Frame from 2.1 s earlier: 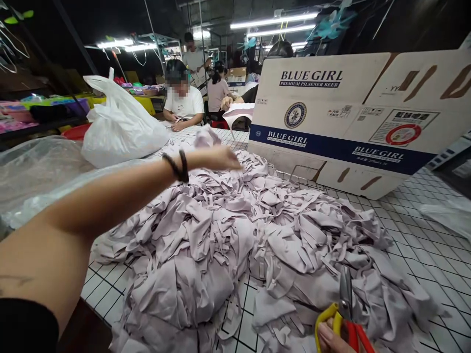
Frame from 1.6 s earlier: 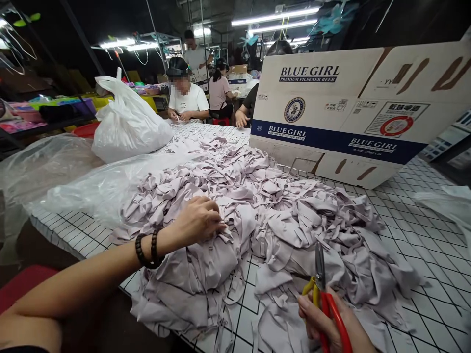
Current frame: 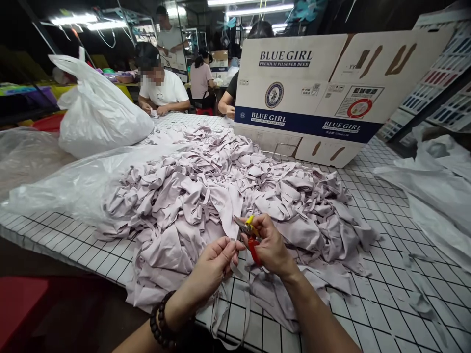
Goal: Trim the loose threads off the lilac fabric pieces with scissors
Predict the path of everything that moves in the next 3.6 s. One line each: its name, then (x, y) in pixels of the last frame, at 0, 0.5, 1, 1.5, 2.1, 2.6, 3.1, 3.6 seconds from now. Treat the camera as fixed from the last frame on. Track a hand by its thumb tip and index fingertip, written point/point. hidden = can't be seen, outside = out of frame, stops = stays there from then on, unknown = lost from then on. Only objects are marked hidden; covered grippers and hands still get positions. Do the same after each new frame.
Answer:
scissors with red and yellow handles: (250, 233) (254, 224) (268, 243) (263, 243) (262, 243) (261, 242) (261, 244) (265, 229)
lilac fabric piece: (227, 211) (225, 200) (226, 203) (225, 202) (225, 201) (225, 201) (225, 201) (230, 207)
left hand: (240, 241)/(244, 248) (230, 218)/(238, 230) (239, 223)/(242, 237) (239, 230)/(241, 242) (239, 230)/(240, 242) (239, 228)/(243, 241) (239, 228)/(244, 242) (253, 245)/(260, 259)
right hand: (238, 242)/(252, 230) (236, 222)/(251, 216) (256, 253)/(273, 241) (257, 252)/(268, 240) (252, 248)/(270, 241) (251, 247)/(270, 242) (251, 247)/(274, 245) (249, 225)/(254, 237)

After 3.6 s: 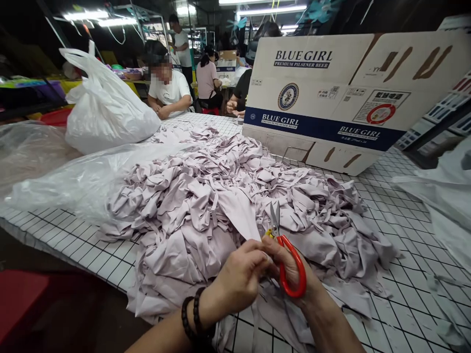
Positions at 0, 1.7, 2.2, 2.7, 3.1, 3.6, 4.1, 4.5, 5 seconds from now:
scissors with red and yellow handles: (280, 243) hidden (409, 314) (373, 271) (347, 240) (344, 292) (344, 309) (328, 324) (323, 324)
lilac fabric piece: (241, 216) (307, 284) (312, 299) (338, 310) (318, 298) (302, 293) (314, 313) (309, 310) (305, 321)
left hand: (266, 261)/(273, 276) (250, 256)/(245, 259) (269, 254)/(279, 253) (278, 278)/(258, 284) (325, 294)/(327, 308) (311, 293)/(312, 316) (309, 282)/(302, 303) (299, 285)/(298, 313) (298, 288)/(295, 316)

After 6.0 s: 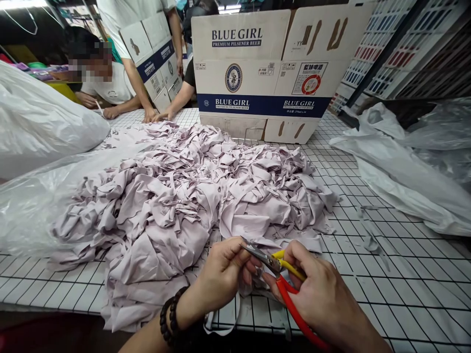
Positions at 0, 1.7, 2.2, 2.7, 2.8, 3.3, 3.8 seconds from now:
scissors with red and yellow handles: (280, 271) hidden hidden (260, 218) (242, 215) (263, 220) (265, 227)
lilac fabric piece: hidden hidden (184, 165) (180, 171) (193, 183) (228, 222) (237, 235)

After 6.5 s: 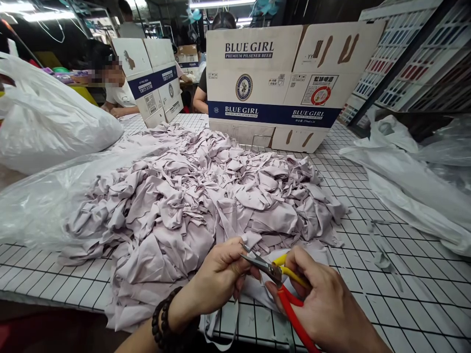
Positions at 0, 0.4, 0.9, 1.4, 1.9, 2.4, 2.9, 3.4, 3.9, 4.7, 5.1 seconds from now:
scissors with red and yellow handles: (280, 278) (280, 280) (307, 266) (282, 266) (284, 264) (323, 261) (305, 252) (288, 244) (274, 255) (279, 280) (280, 281)
lilac fabric piece: (258, 282) (257, 282) (267, 277) (243, 256) (250, 255) (268, 258) (240, 241) (250, 250) (251, 259) (258, 281) (257, 284)
left hand: (257, 258)/(256, 282) (255, 257)/(255, 284) (251, 255)/(251, 283) (276, 306)/(275, 332) (220, 231)/(233, 221) (231, 244)/(223, 249) (267, 260)/(276, 281) (257, 260)/(265, 280) (252, 250)/(256, 273) (255, 262)/(254, 290) (258, 266)/(256, 286)
right hand: (269, 282)/(297, 283) (271, 281)/(298, 283) (294, 259)/(283, 280) (265, 259)/(268, 271) (264, 268)/(273, 260) (296, 259)/(297, 250) unknown

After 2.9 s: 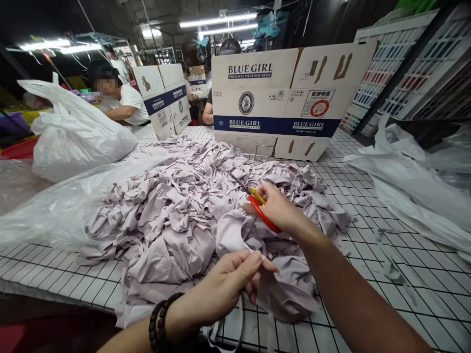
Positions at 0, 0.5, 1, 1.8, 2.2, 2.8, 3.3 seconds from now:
scissors with red and yellow handles: (304, 254) (287, 246) (274, 257) (279, 281) (280, 282) (280, 284) (280, 287)
lilac fabric piece: (241, 240) (251, 250) (252, 259) (258, 280) (257, 282) (257, 284) (255, 286)
left hand: (264, 256)/(275, 279) (256, 258)/(265, 279) (252, 249)/(256, 273) (256, 262)/(255, 289) (258, 264)/(256, 285) (258, 265)/(263, 286) (256, 267)/(262, 288)

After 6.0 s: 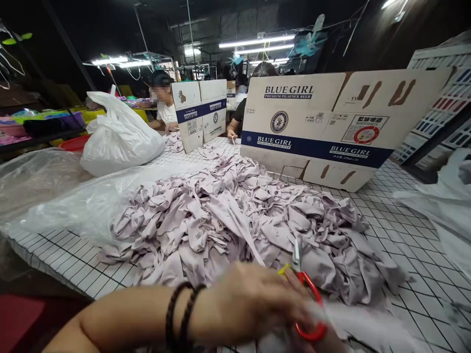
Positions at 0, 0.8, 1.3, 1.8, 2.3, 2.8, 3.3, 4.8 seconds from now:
scissors with red and yellow handles: (300, 279) (305, 329) (287, 307) (285, 292) (299, 328) (291, 330) (292, 334) (299, 288)
lilac fabric piece: (237, 222) (249, 254) (243, 250) (242, 246) (243, 249) (243, 250) (243, 254) (252, 264)
left hand: (294, 298)/(304, 305) (292, 314)/(288, 327) (273, 315)/(283, 325) (258, 295)/(271, 316) (263, 294)/(267, 320) (258, 299)/(260, 327) (268, 302)/(272, 331) outside
right hand: (265, 274)/(264, 298) (272, 323)/(288, 333) (258, 298)/(272, 296) (255, 290)/(268, 291) (281, 338)/(301, 333) (276, 331)/(295, 335) (280, 332)/(305, 350) (269, 287)/(277, 289)

